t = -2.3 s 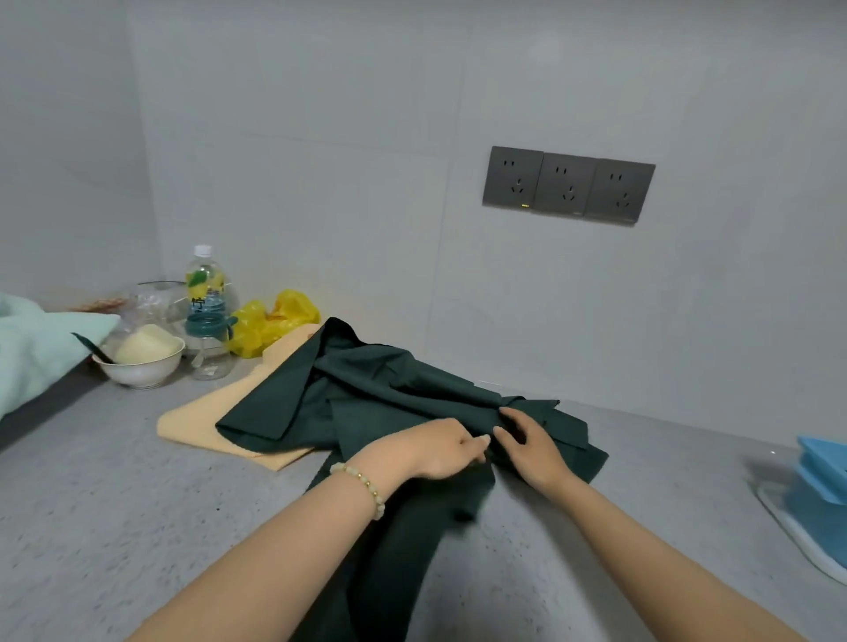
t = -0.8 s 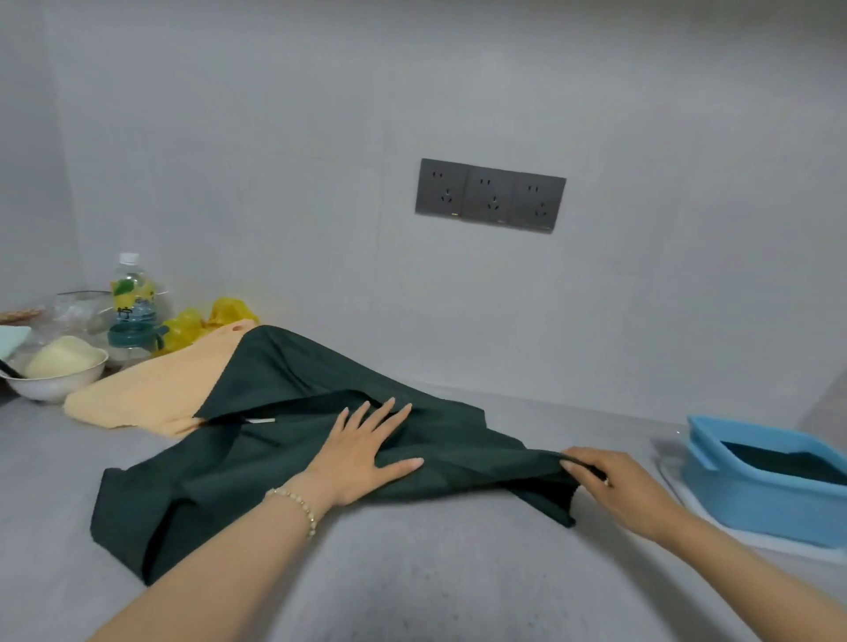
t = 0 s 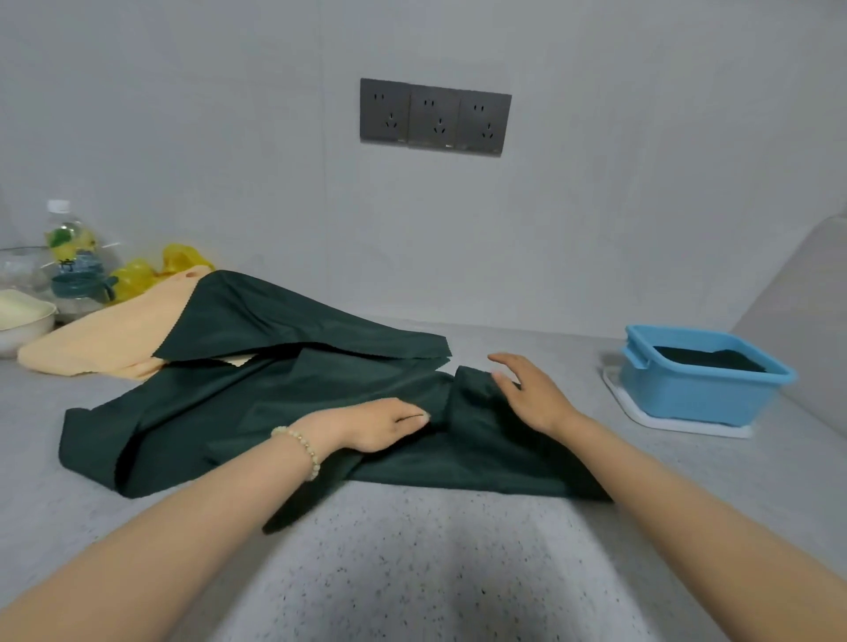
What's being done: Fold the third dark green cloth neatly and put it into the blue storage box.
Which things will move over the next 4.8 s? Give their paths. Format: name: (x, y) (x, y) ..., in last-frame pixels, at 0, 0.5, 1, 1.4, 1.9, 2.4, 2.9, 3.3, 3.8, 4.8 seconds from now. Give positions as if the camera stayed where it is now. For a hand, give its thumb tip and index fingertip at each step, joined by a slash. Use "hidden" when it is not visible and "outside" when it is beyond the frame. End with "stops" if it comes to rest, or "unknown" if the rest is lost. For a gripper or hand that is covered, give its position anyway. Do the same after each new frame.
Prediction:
dark green cloth: (443, 437) (434, 463) (429, 511) (440, 520) (466, 456) (459, 475) (455, 474) (457, 454) (450, 457) (454, 440)
left hand: (429, 419)/(429, 431) (418, 398)/(411, 352) (433, 403)/(423, 416) (430, 446)/(425, 436) (434, 327)/(441, 306) (458, 410)/(443, 379) (405, 376)/(390, 354) (394, 367)/(382, 352) (386, 370)/(377, 349) (407, 360)/(395, 351)
right hand: (493, 373)/(488, 357) (491, 423)/(498, 411) (506, 493)/(520, 496) (524, 467)/(533, 472) (542, 338)/(545, 309) (513, 414)/(515, 391) (531, 410)/(537, 391) (527, 393)/(535, 378) (527, 396)/(541, 380) (525, 379)/(538, 375)

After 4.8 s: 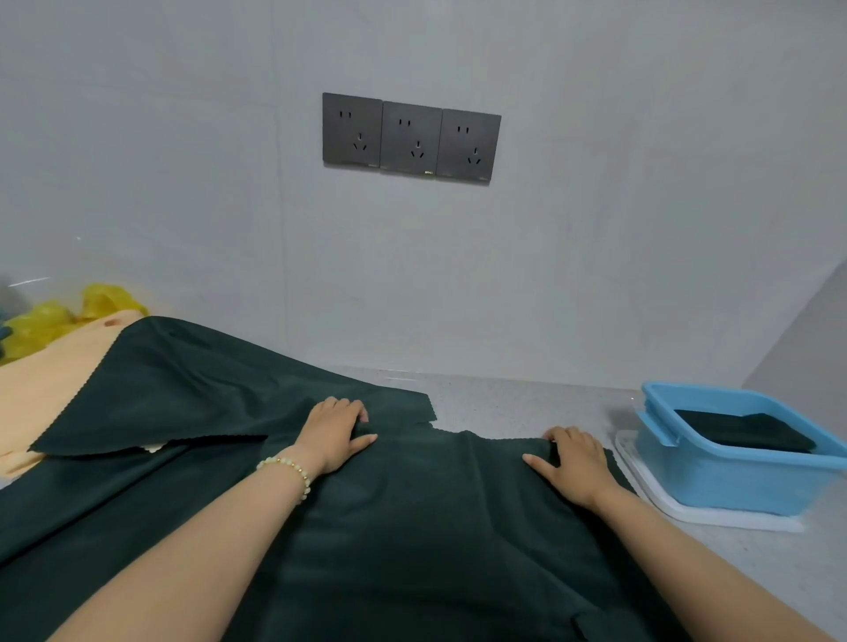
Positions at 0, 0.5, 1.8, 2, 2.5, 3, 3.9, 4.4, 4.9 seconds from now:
dark green cloth: (437, 536) (432, 461) (445, 606) (443, 635) outside outside (464, 581) (458, 581) (457, 583)
left hand: (378, 429)/(365, 416) (378, 364)/(379, 341) outside/(485, 627) outside outside (370, 632)/outside (350, 539)/(335, 540) (413, 615)/(406, 548) (425, 628)/(404, 548)
right hand: (524, 452)/(540, 444) (510, 381)/(518, 364) outside outside outside outside (582, 571)/(595, 576) (446, 614)/(445, 550) (595, 634)/(605, 572)

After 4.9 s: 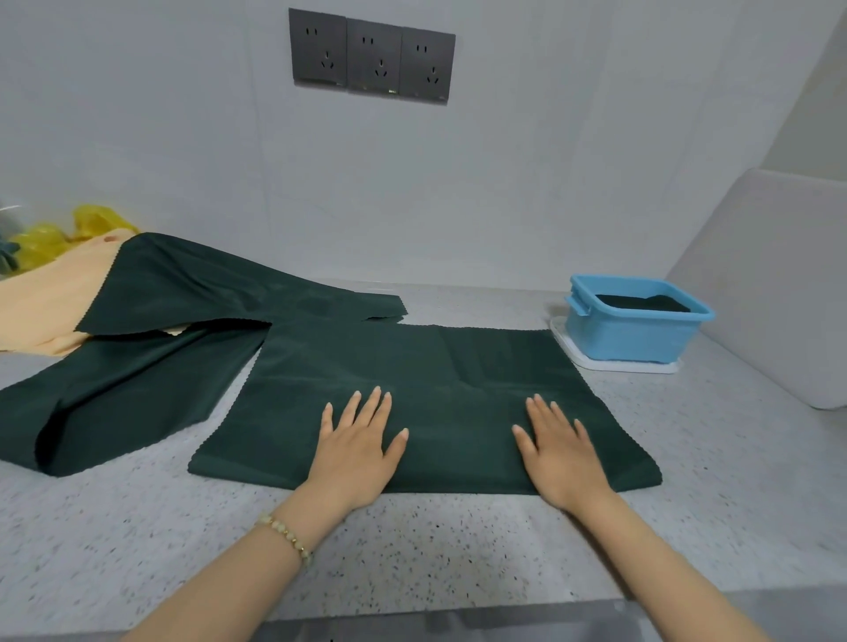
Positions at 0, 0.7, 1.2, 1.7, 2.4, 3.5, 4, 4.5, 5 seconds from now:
dark green cloth: (423, 404) (423, 400) (426, 405) (427, 410) (428, 404) (435, 438) stops
left hand: (401, 425)/(385, 385) (407, 427)/(388, 386) (321, 409)/(301, 375) (369, 343)/(358, 316) (359, 316)/(351, 312) (349, 488)/(369, 449) (395, 373)/(399, 352) (400, 401)/(399, 370) (419, 413)/(416, 378)
right hand: (516, 424)/(528, 395) (428, 416)/(426, 387) (425, 423)/(428, 390) (469, 348)/(477, 315) (495, 332)/(502, 332) (526, 504)/(506, 466) (428, 385)/(426, 357) (425, 409)/(427, 380) (543, 405)/(563, 380)

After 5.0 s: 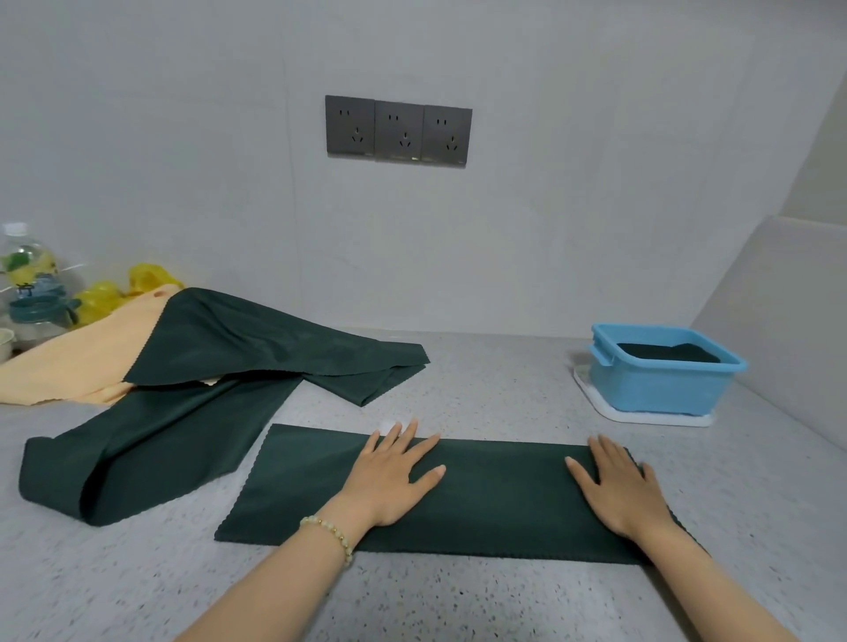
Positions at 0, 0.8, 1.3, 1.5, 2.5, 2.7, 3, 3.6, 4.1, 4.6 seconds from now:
dark green cloth: (457, 494) (463, 493) (471, 496) (465, 494) (482, 473) (478, 477) (476, 475) (476, 479) (473, 485) (466, 419)
left hand: (440, 466)/(438, 428) (427, 463)/(426, 426) (354, 438)/(353, 412) (397, 430)/(399, 420) (432, 468)/(430, 426) (404, 463)/(425, 429) (384, 527)/(419, 502) (409, 471)/(448, 460) (404, 525)/(431, 508) (420, 446)/(404, 467)
right hand: (568, 459)/(589, 432) (462, 463)/(471, 429) (449, 478)/(447, 444) (412, 536)/(400, 509) (549, 474)/(527, 463) (548, 514)/(524, 486) (553, 555)/(521, 516) (566, 557)/(516, 519) (544, 536)/(511, 505) (522, 442)/(528, 461)

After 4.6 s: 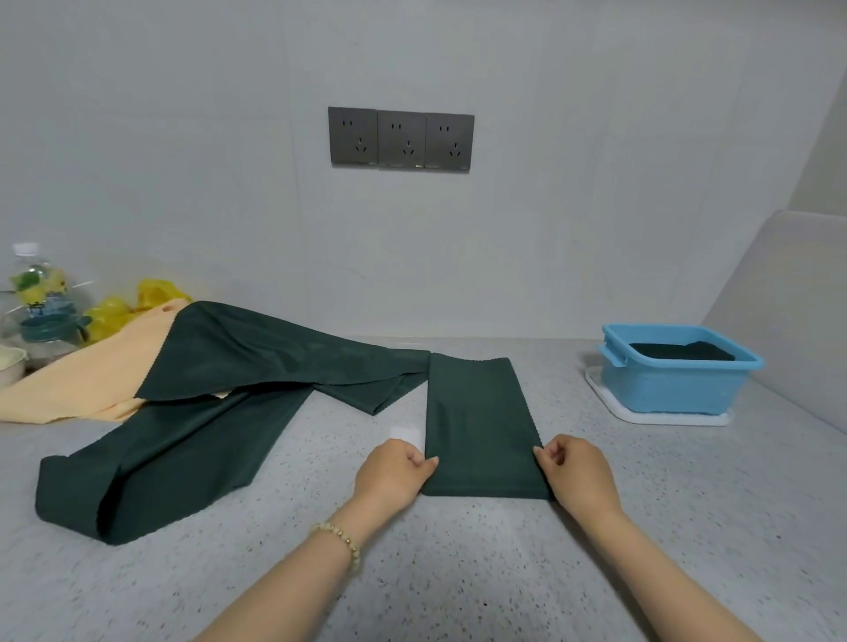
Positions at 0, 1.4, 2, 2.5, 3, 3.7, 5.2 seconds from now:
dark green cloth: (480, 426) (478, 434) (478, 467) (477, 458) (480, 448) (473, 435) (470, 446)
left hand: (435, 455)/(420, 477) (476, 463)/(454, 418) (469, 530)/(466, 471) (429, 508)/(454, 449) (430, 489)/(452, 462) (430, 442)/(419, 456) (454, 424)/(439, 395)
right hand: (538, 448)/(546, 468) (501, 453)/(508, 419) (539, 510)/(517, 474) (543, 526)/(517, 461) (526, 501)/(529, 493) (521, 432)/(541, 457) (483, 422)/(493, 397)

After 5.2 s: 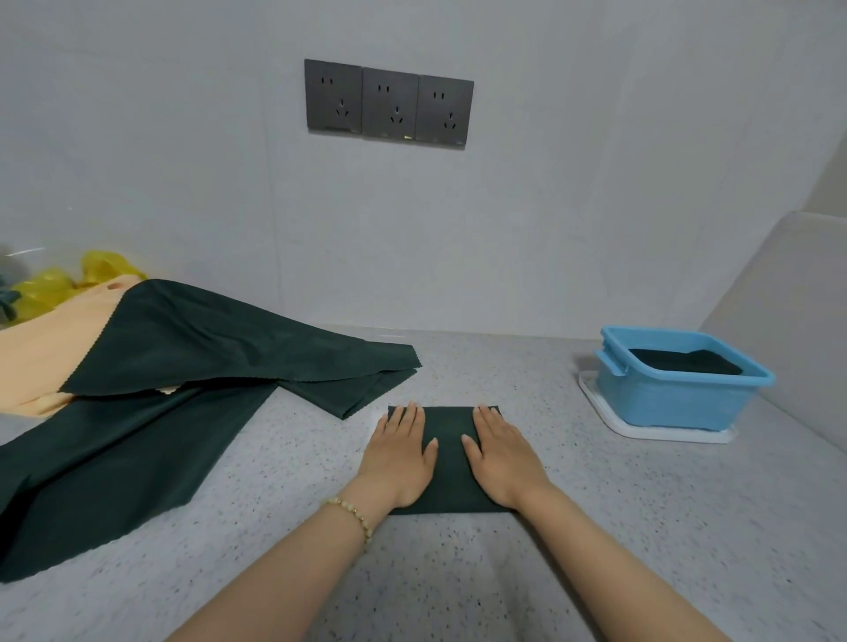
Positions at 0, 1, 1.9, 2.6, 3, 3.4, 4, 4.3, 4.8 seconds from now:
dark green cloth: (450, 458) (458, 516) (449, 473) (458, 471) (460, 473) (464, 459) (468, 435) (535, 392) (690, 317)
left hand: (434, 434)/(418, 398) (410, 589)/(420, 501) (397, 478)/(358, 492) (428, 464)/(431, 429) (428, 464)/(431, 429) (433, 448)/(432, 437) (465, 398)/(479, 427) (522, 344)/(534, 358) (636, 306)/(608, 297)
right hand: (465, 432)/(478, 403) (526, 584)/(501, 506) (501, 470)/(529, 491) (440, 457)/(441, 426) (490, 462)/(491, 429) (525, 430)/(544, 421) (464, 437)/(455, 429) (531, 408)/(517, 410) (748, 326)/(762, 320)

